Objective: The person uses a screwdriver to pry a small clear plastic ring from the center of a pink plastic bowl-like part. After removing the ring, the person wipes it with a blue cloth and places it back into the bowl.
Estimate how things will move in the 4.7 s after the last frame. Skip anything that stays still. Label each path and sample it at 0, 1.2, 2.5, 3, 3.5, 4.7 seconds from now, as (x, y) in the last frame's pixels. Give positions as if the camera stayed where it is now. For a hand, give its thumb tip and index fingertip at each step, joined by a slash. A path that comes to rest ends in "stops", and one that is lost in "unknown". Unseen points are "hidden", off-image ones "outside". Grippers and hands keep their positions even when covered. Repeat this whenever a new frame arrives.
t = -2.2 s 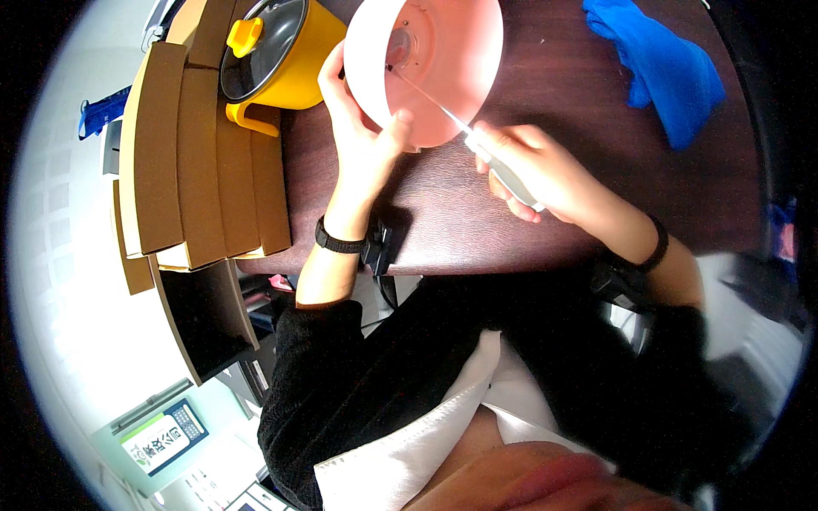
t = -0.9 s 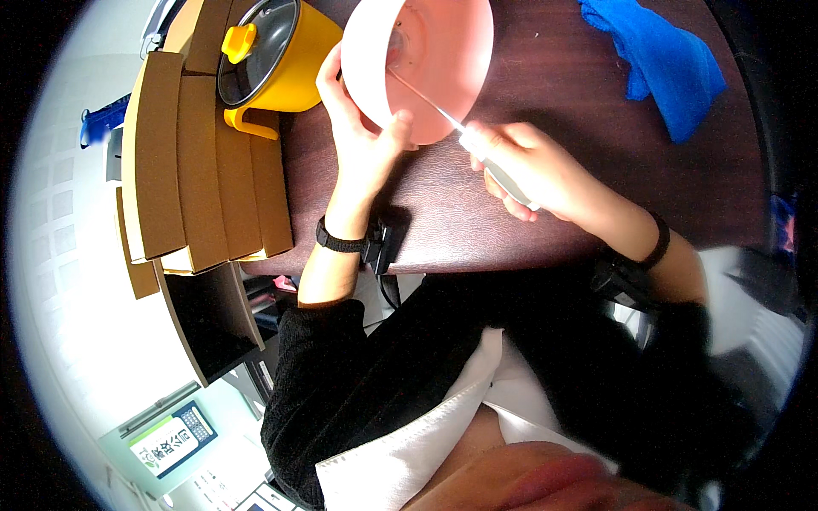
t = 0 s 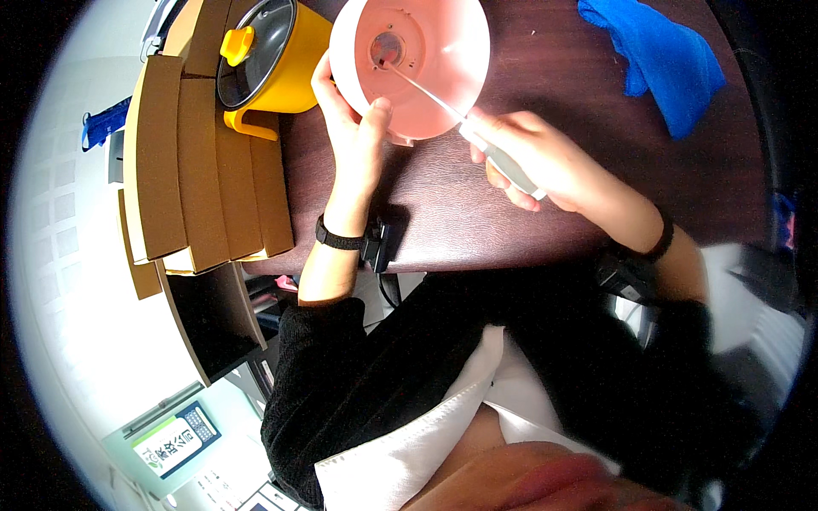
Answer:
white and gray screwdriver: (474, 135) (468, 141) (472, 138) (466, 123) (469, 134) (472, 111)
left hand: (385, 101)/(337, 52) (393, 106)/(333, 50) (423, 118)/(335, 52) (400, 106)/(337, 51) (388, 103)/(333, 54) (402, 105)/(335, 50)
right hand: (474, 109)/(482, 161) (469, 114)/(477, 170) (462, 130)/(482, 170) (469, 124)/(494, 147) (468, 117)/(479, 165) (473, 127)/(495, 129)

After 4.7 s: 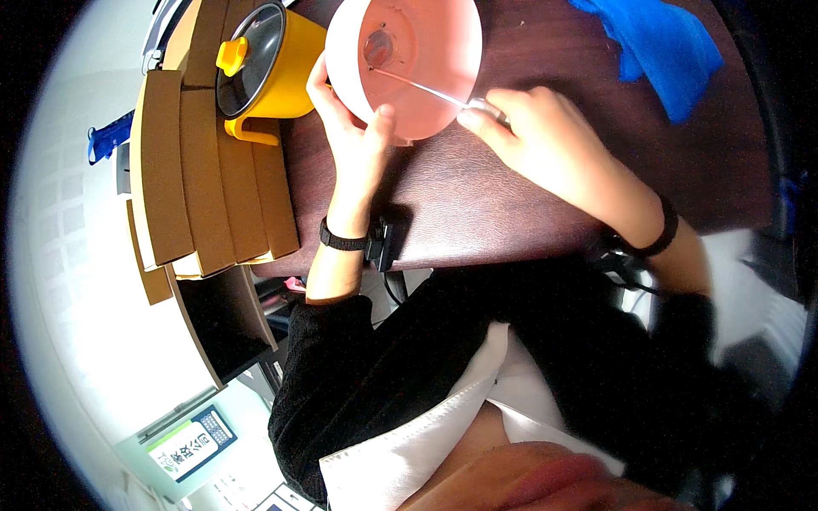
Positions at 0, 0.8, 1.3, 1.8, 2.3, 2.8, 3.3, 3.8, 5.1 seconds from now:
pink plastic bowl-like part: (404, 57) (400, 57) (401, 58) (400, 57) (401, 58) (401, 60) (398, 57) (363, 54) (405, 64)
white and gray screwdriver: (465, 105) (460, 129) (466, 100) (462, 126) (462, 128) (464, 102) (472, 95) (486, 110) (488, 98)
left hand: (394, 103)/(326, 54) (396, 103)/(322, 55) (393, 109)/(326, 52) (390, 100)/(323, 55) (395, 103)/(325, 54) (393, 108)/(326, 53) (387, 102)/(322, 55) (397, 111)/(287, 58) (352, 100)/(331, 51)
right hand: (465, 120)/(490, 122) (461, 106)/(478, 164) (471, 117)/(494, 112) (462, 107)/(480, 160) (464, 106)/(477, 162) (470, 116)/(491, 112) (472, 82)/(484, 129) (491, 120)/(524, 129) (492, 83)/(493, 123)

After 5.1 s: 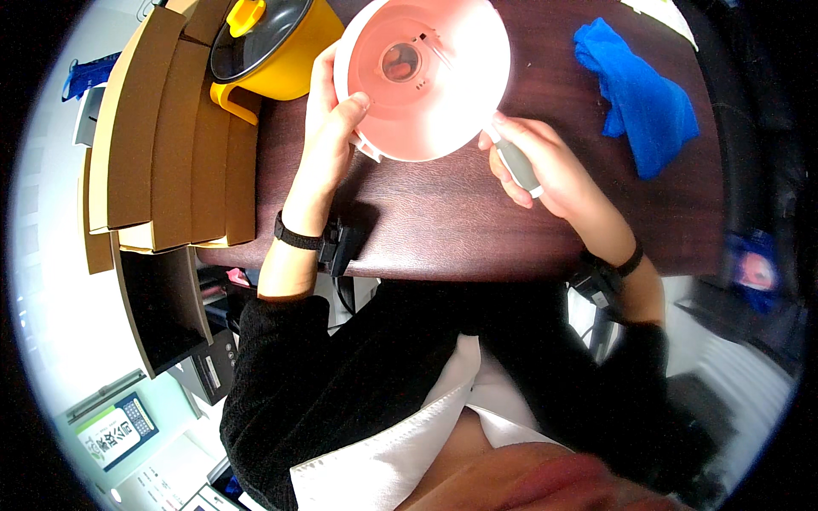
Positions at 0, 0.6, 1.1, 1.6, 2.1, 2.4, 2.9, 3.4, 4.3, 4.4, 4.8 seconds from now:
white and gray screwdriver: (489, 126) (489, 125) (502, 104) (489, 123) (491, 119) (489, 122) (499, 105) (490, 118) stops
left hand: (363, 94)/(351, 40) (390, 118)/(363, 41) (390, 113)/(356, 44) (394, 115)/(348, 38) (398, 118)/(350, 38) (401, 124)/(353, 39) (407, 126)/(356, 40) (408, 123)/(351, 37) (393, 115)/(346, 40) (393, 115)/(346, 40) (398, 120)/(346, 38)
right hand: (498, 114)/(486, 150) (493, 123)/(487, 155) (503, 122)/(521, 118) (499, 114)/(486, 152) (506, 112)/(488, 152) (503, 113)/(487, 155) (502, 124)/(519, 123) (499, 116)/(495, 154) stops

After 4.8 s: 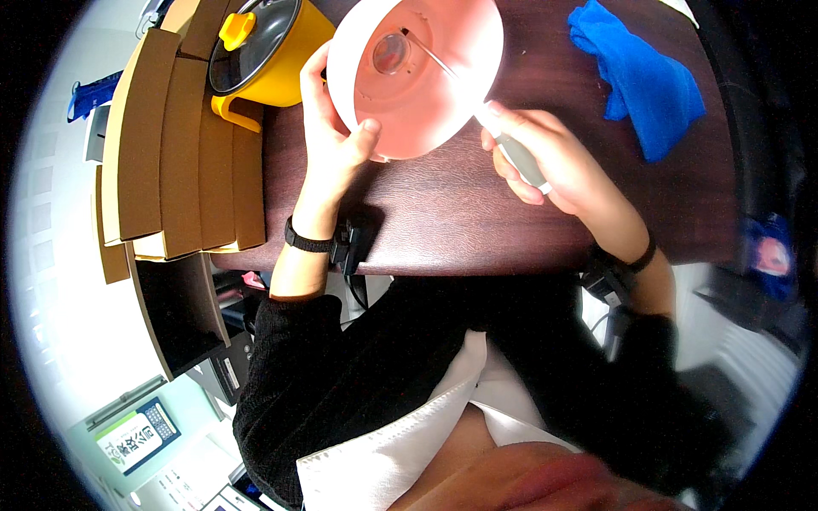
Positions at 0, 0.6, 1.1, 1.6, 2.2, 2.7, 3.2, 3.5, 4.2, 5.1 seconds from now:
white and gray screwdriver: (483, 112) (487, 119) (497, 86) (481, 113) (487, 107) (497, 76) (484, 97) (484, 99) (497, 79) (483, 100)
left hand: (386, 118)/(332, 42) (414, 137)/(345, 44) (409, 124)/(338, 42) (405, 125)/(333, 44) (405, 128)/(334, 43) (396, 121)/(324, 45) stops
right hand: (495, 103)/(491, 150) (500, 102)/(489, 158) (503, 110)/(528, 110) (490, 106)/(488, 152) (487, 111)/(497, 149) (504, 105)/(526, 108) (487, 107)/(500, 140) (490, 105)/(495, 144) (507, 106)/(530, 109) (491, 104)/(496, 145)

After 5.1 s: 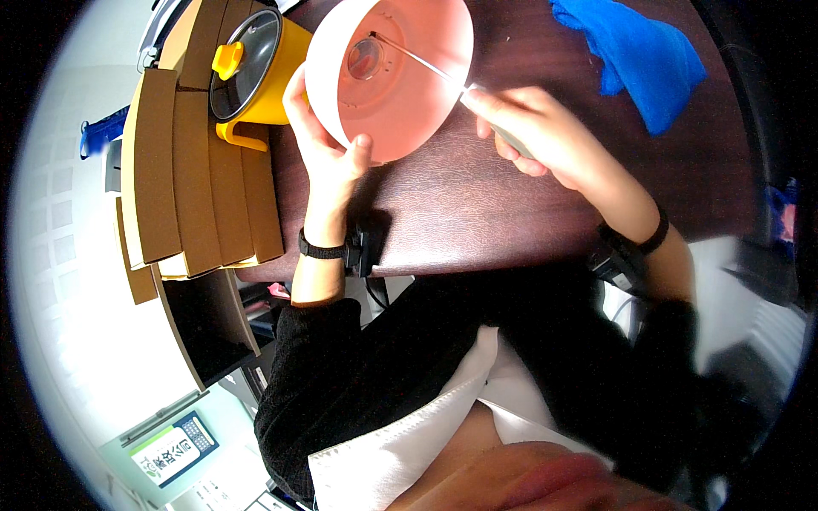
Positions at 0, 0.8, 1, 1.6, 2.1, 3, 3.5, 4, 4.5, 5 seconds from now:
white and gray screwdriver: (465, 93) (459, 101) (464, 96) (462, 104) (463, 105) (468, 107) (471, 90) (470, 102) (471, 94) (471, 75)
left hand: (375, 130)/(304, 67) (368, 125)/(296, 68) (368, 127)/(297, 69) (368, 129)/(296, 69) (373, 132)/(296, 70) (395, 144)/(299, 68) (378, 130)/(301, 69) (374, 130)/(296, 71) (394, 136)/(305, 66) (375, 127)/(296, 70)
right hand: (472, 96)/(487, 137) (466, 95)/(481, 143) (470, 91)/(482, 140) (467, 94)/(480, 148) (472, 91)/(478, 154) (473, 100)/(478, 162) (472, 90)/(492, 139) (480, 81)/(487, 142) (472, 103)/(496, 137) (474, 91)/(497, 121)

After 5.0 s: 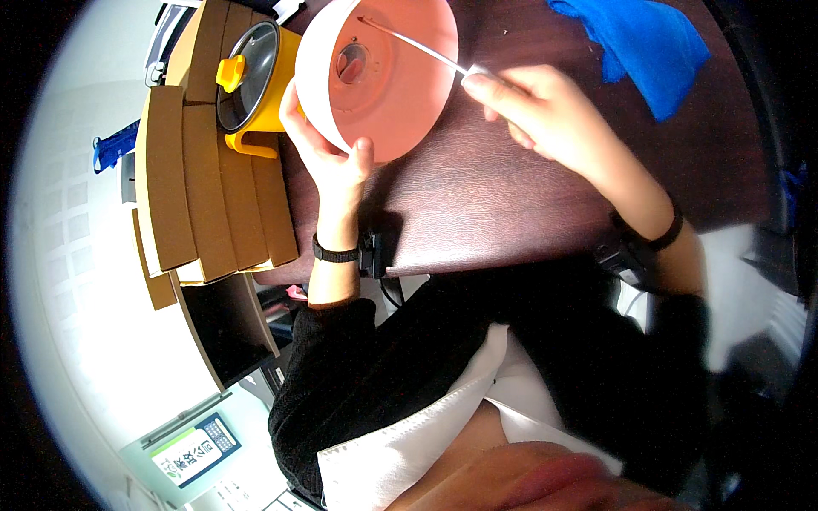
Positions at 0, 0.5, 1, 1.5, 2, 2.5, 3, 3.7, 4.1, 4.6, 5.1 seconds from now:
pink plastic bowl-like part: (376, 75) (376, 77) (376, 78) (376, 77) (377, 76) (370, 74) (374, 78) (362, 75) (334, 78) (329, 80) (343, 79)
white and gray screwdriver: (465, 73) (460, 98) (460, 97) (460, 95) (461, 92) (464, 78) (459, 91) (482, 56) (511, 29) (562, 84) (562, 77)
small clear plastic ring: (351, 63) (352, 64) (352, 65) (350, 63) (354, 65) (346, 63) (350, 64) (498, 168) (498, 168) (498, 168) (500, 157)
right hand: (468, 89)/(496, 118) (465, 89)/(485, 143) (463, 88)/(485, 139) (462, 90)/(486, 141) (462, 101)/(489, 129) (459, 93)/(493, 124) (457, 92)/(489, 136) (480, 59)/(493, 99) (507, 49)/(540, 66) (569, 97)/(591, 78) (527, 156)/(546, 154)

